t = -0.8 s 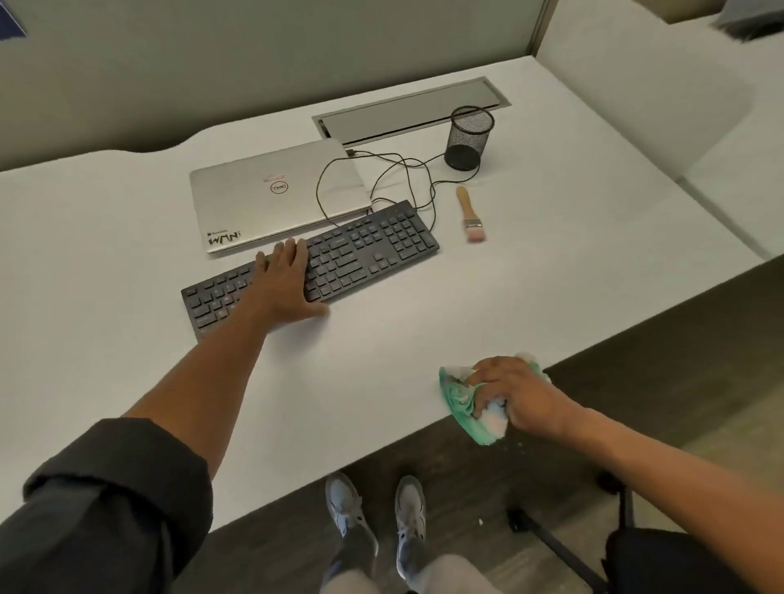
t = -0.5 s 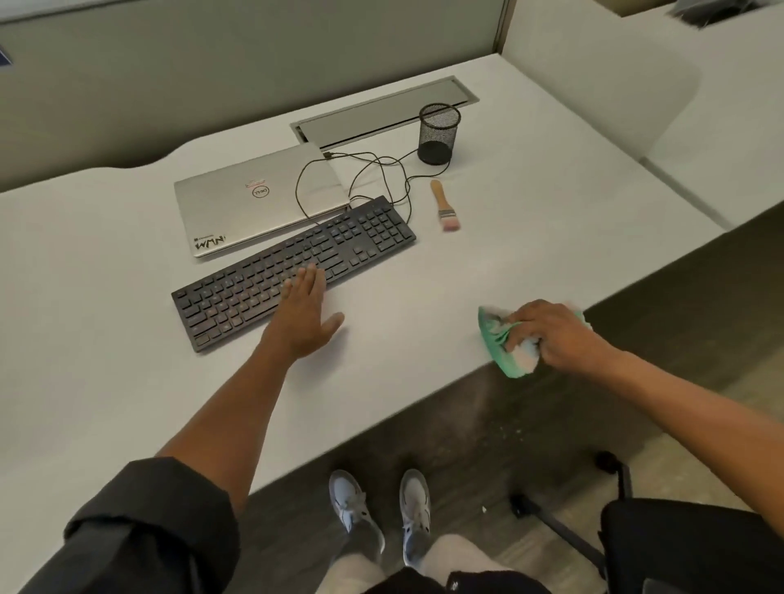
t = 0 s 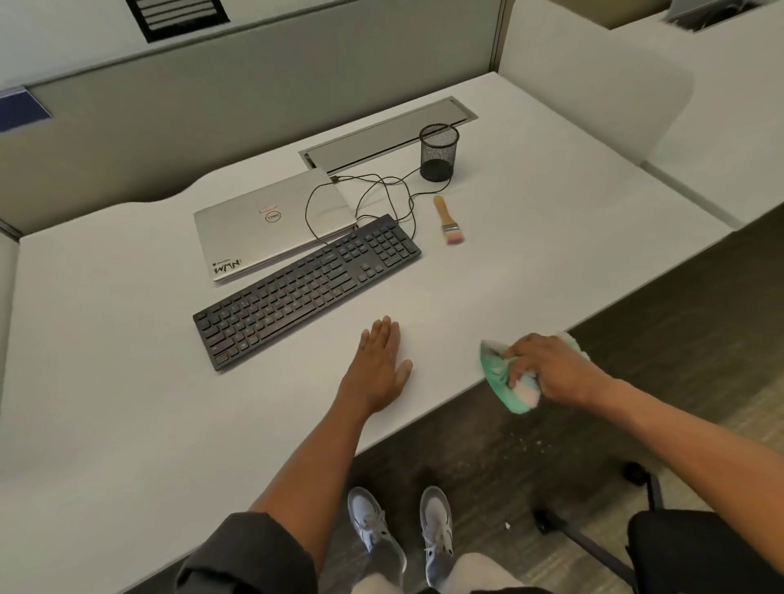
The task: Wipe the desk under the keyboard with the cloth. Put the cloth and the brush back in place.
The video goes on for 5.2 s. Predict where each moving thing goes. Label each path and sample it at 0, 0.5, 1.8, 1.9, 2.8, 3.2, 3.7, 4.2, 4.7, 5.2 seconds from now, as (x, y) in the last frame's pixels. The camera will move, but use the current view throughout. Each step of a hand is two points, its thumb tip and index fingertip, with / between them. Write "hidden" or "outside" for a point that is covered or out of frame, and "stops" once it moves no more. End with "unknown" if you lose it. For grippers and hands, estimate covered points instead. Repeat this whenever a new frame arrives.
green and pink striped cloth: (517, 375) (504, 315) (501, 212) (502, 206) (498, 191) (495, 188) (494, 186) (485, 183) (507, 170) (507, 170)
wooden-handled brush: (448, 220) (448, 220) (448, 220) (448, 220) (448, 220) (448, 220) (448, 220) (448, 217) (437, 214) (440, 182)
left hand: (408, 359)/(392, 320) (449, 322)/(442, 300) (471, 213)/(472, 225) (471, 211)/(471, 223) (477, 196)/(450, 183) (474, 198)/(450, 184) (450, 183)/(435, 180) (454, 212)/(435, 215) (437, 225)/(432, 229) (440, 196)/(442, 204)
right hand: (542, 397)/(519, 389) (521, 322)/(491, 306) (514, 208)/(513, 202) (514, 204)/(512, 197) (516, 189)/(521, 185) (513, 190)/(517, 187) (511, 169)/(514, 159) (486, 168)/(480, 162) (461, 190)/(454, 191) (443, 176)/(444, 178)

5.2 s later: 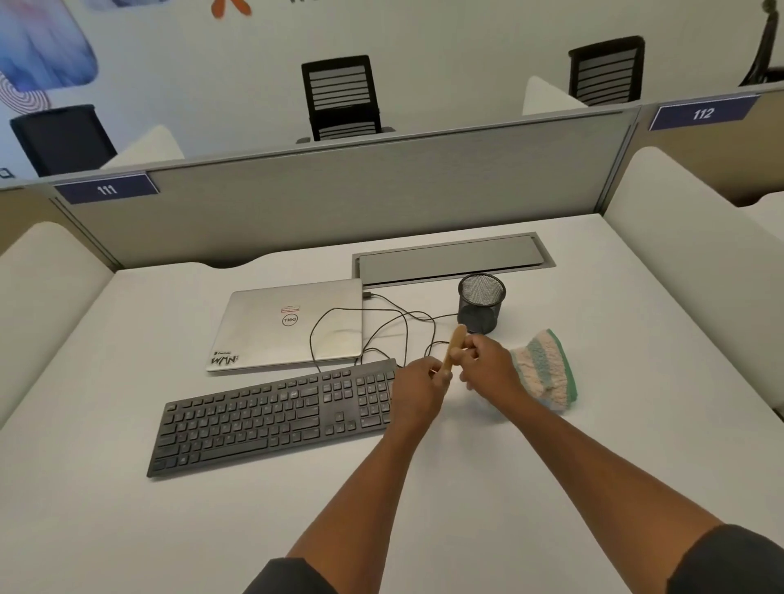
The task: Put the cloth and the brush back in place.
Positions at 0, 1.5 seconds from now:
wooden-handled brush: (452, 353) (484, 284)
left hand: (446, 369)/(447, 379) (482, 273)/(481, 269)
right hand: (455, 348)/(459, 349) (490, 264)/(490, 263)

